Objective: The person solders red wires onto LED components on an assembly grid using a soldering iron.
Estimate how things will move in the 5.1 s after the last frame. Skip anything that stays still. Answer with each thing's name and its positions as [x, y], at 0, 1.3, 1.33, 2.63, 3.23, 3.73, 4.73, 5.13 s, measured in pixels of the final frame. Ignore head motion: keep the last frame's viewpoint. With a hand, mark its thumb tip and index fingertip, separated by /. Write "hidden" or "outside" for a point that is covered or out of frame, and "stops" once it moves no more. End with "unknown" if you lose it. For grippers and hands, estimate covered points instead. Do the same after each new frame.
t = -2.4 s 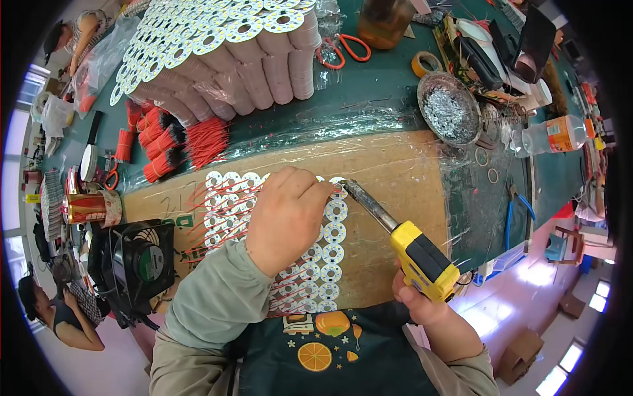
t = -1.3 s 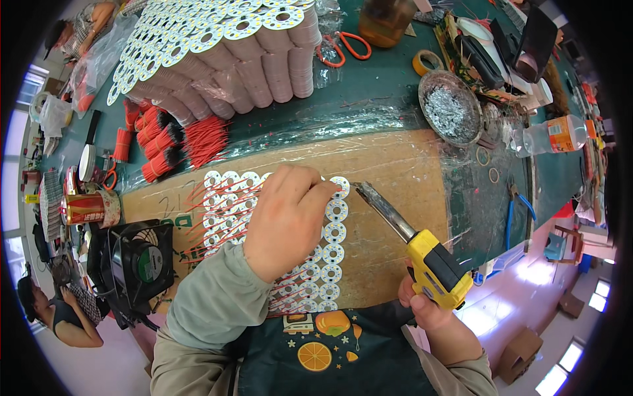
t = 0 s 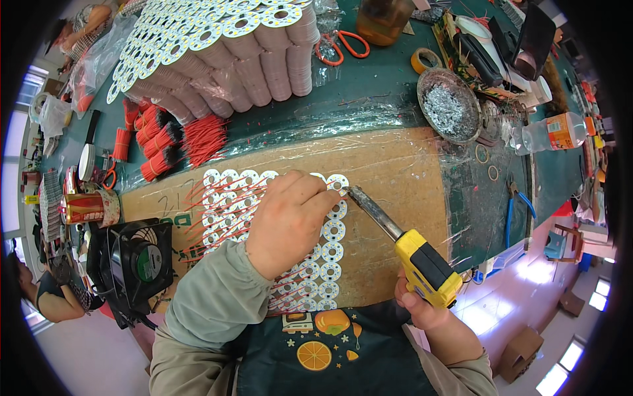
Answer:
yellow soldering gun: [417, 257] [412, 271] [412, 271] [442, 237] [442, 233] stops
left hand: [323, 206]/[334, 197] [315, 219]/[326, 211] [315, 219]/[326, 211] [213, 156]/[210, 147] [204, 150]/[203, 146] [224, 147]/[222, 142] [221, 139]/[223, 138] [221, 142]/[225, 141]
right hand: [398, 297]/[399, 279] [393, 311]/[397, 290] [393, 311]/[396, 290] [426, 287]/[418, 239] stops

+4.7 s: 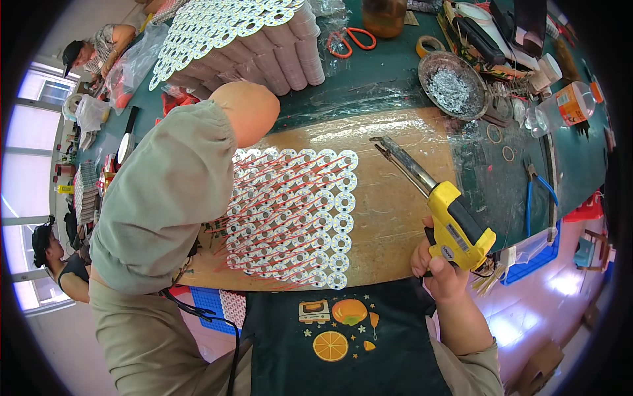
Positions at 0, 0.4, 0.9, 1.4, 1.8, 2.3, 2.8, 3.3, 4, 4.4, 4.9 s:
yellow soldering gun: [448, 208] [448, 208] [449, 207] [450, 207] [448, 211] [438, 249] [431, 258] [432, 256] [442, 255] [440, 264] [428, 269]
small bunch of red wires: hidden hidden [268, 129] [292, 147] [315, 166] [349, 194] [349, 199] [350, 198] [351, 197] [346, 208] [345, 207]
left hand: [246, 124]/[248, 124] [247, 126]/[251, 126] [246, 130]/[245, 129] [253, 134]/[250, 135] [295, 169]/[304, 160] [328, 205]/[341, 190] [330, 206]/[338, 192] [329, 206]/[340, 191] [328, 206]/[340, 192] [322, 216]/[335, 203] [328, 218]/[338, 207]

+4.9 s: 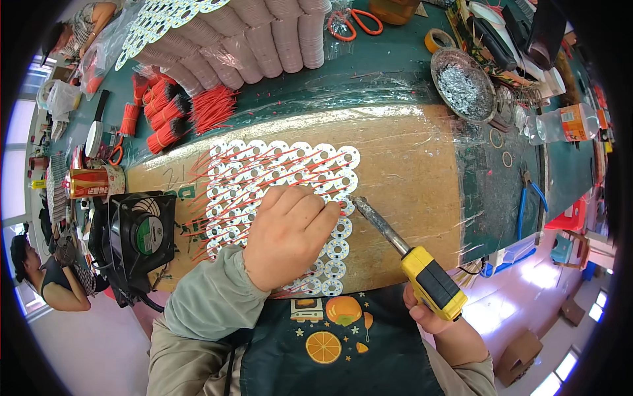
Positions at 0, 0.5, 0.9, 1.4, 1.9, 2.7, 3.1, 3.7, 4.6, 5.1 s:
yellow soldering gun: [423, 271] [422, 270] [421, 271] [432, 277] [426, 280] [430, 282] [424, 293] [412, 298] [424, 296] [426, 298]
small bunch of red wires: [342, 209] [342, 207] [342, 207] [341, 212] [347, 220] [348, 219] [341, 232] [340, 233] [337, 233] [342, 238]
left hand: [323, 220]/[336, 209] [323, 221]/[335, 208] [324, 220]/[335, 208] [322, 221]/[334, 203] [326, 229]/[340, 215] [328, 230]/[340, 215] [319, 239]/[332, 229] [320, 243]/[330, 227] [321, 238]/[332, 228] [319, 249]/[334, 239]
right hand: [401, 310]/[406, 284] [402, 309]/[406, 284] [401, 308]/[405, 281] [411, 312]/[415, 298] [411, 311]/[415, 297] [407, 316]/[413, 304] [402, 321]/[408, 316] [392, 331]/[393, 299] [401, 325]/[411, 319] [405, 328]/[413, 322]

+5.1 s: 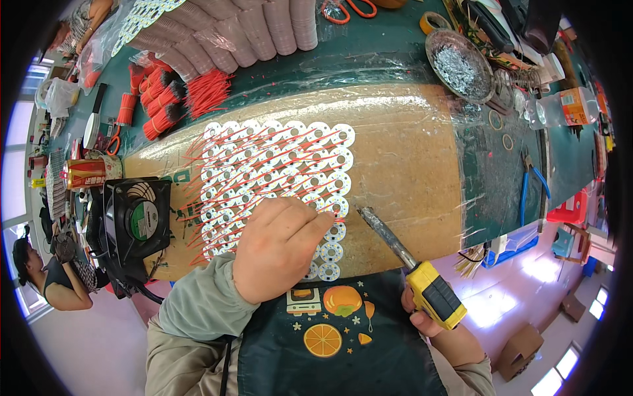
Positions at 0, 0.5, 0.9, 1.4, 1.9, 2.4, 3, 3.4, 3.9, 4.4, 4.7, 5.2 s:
yellow soldering gun: [427, 285] [420, 288] [418, 287] [420, 289] [416, 294] [415, 287] [430, 290] [423, 299] [416, 299] [414, 297] [421, 297] [424, 302]
small bunch of red wires: [338, 220] [340, 224] [341, 225] [341, 224] [341, 222] [342, 221] [343, 223] [333, 237] [333, 233] [332, 233] [332, 233] hidden
left hand: [315, 231]/[330, 220] [318, 235]/[331, 221] [315, 232]/[332, 222] [318, 231]/[333, 221] [318, 230]/[331, 218] [317, 231]/[332, 218] [319, 230]/[333, 220] [311, 248]/[323, 238] [313, 240]/[323, 233] [316, 242]/[325, 234] [318, 242]/[323, 234] [316, 258]/[329, 244]
right hand: [405, 316]/[414, 310] [399, 321]/[401, 289] [395, 321]/[399, 292] [399, 323]/[403, 296] [392, 329]/[397, 297] [392, 320]/[399, 291] [404, 319]/[415, 314] [399, 328]/[403, 307] [391, 331]/[397, 300] [390, 332]/[395, 305] [396, 329]/[400, 301] [399, 332]/[403, 305]

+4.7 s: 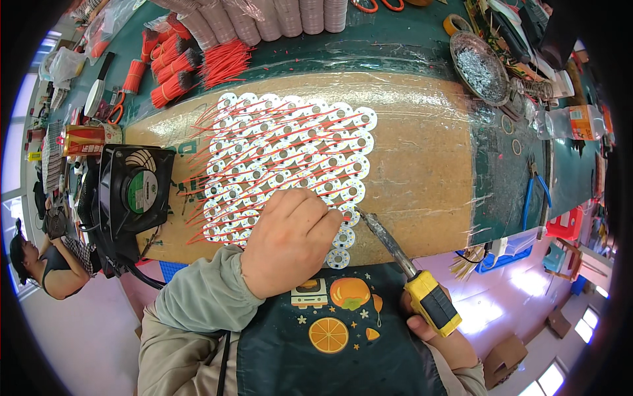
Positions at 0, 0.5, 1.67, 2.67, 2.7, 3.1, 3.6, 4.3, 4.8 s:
yellow soldering gun: [425, 292] [427, 297] [424, 299] [415, 303] [415, 303] [415, 304] [416, 305] stops
left hand: [329, 227]/[336, 218] [326, 243]/[343, 228] [328, 239]/[344, 227] [316, 250]/[333, 240] [315, 250]/[332, 240] [318, 249]/[333, 240] [319, 249]/[334, 238] [323, 255]/[340, 248] [322, 257]/[339, 247]
right hand: [398, 323]/[404, 295] [401, 326]/[405, 299] [397, 330]/[404, 303] [391, 332]/[399, 305] [391, 332]/[399, 305] [398, 333]/[408, 319] [396, 335]/[406, 317] [397, 337]/[403, 307] [392, 336]/[401, 313]

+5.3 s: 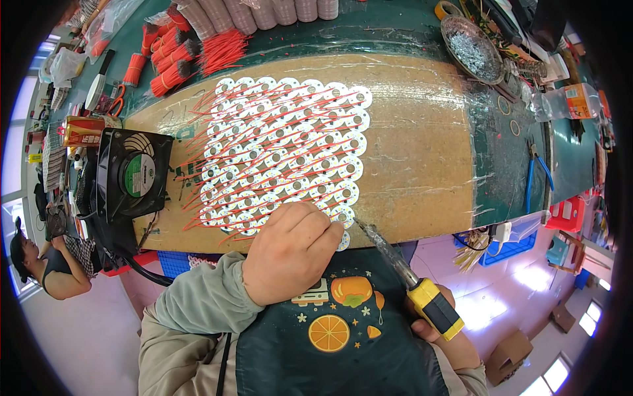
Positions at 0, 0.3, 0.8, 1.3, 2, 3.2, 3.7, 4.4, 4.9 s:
yellow soldering gun: [427, 299] [437, 292] [474, 219] [472, 183] [478, 178] [473, 181] [474, 182] [476, 187] [417, 283]
white sheet of round LED boards: [282, 153] [282, 153] [269, 147] stops
left hand: [322, 240]/[339, 228] [326, 246]/[335, 217] [296, 202]/[278, 145] [227, 64]/[225, 62] [224, 49]/[223, 47] [221, 38]/[219, 34] [204, 38]/[202, 36] [257, 125]/[260, 113] [301, 241]/[312, 229]
right hand: [404, 329]/[406, 297] [409, 319]/[411, 297] [454, 275]/[438, 212] [460, 236]/[438, 186] [469, 232]/[444, 181] [462, 234]/[439, 185] [462, 237]/[439, 186] [460, 244]/[440, 188] [396, 316]/[400, 293]

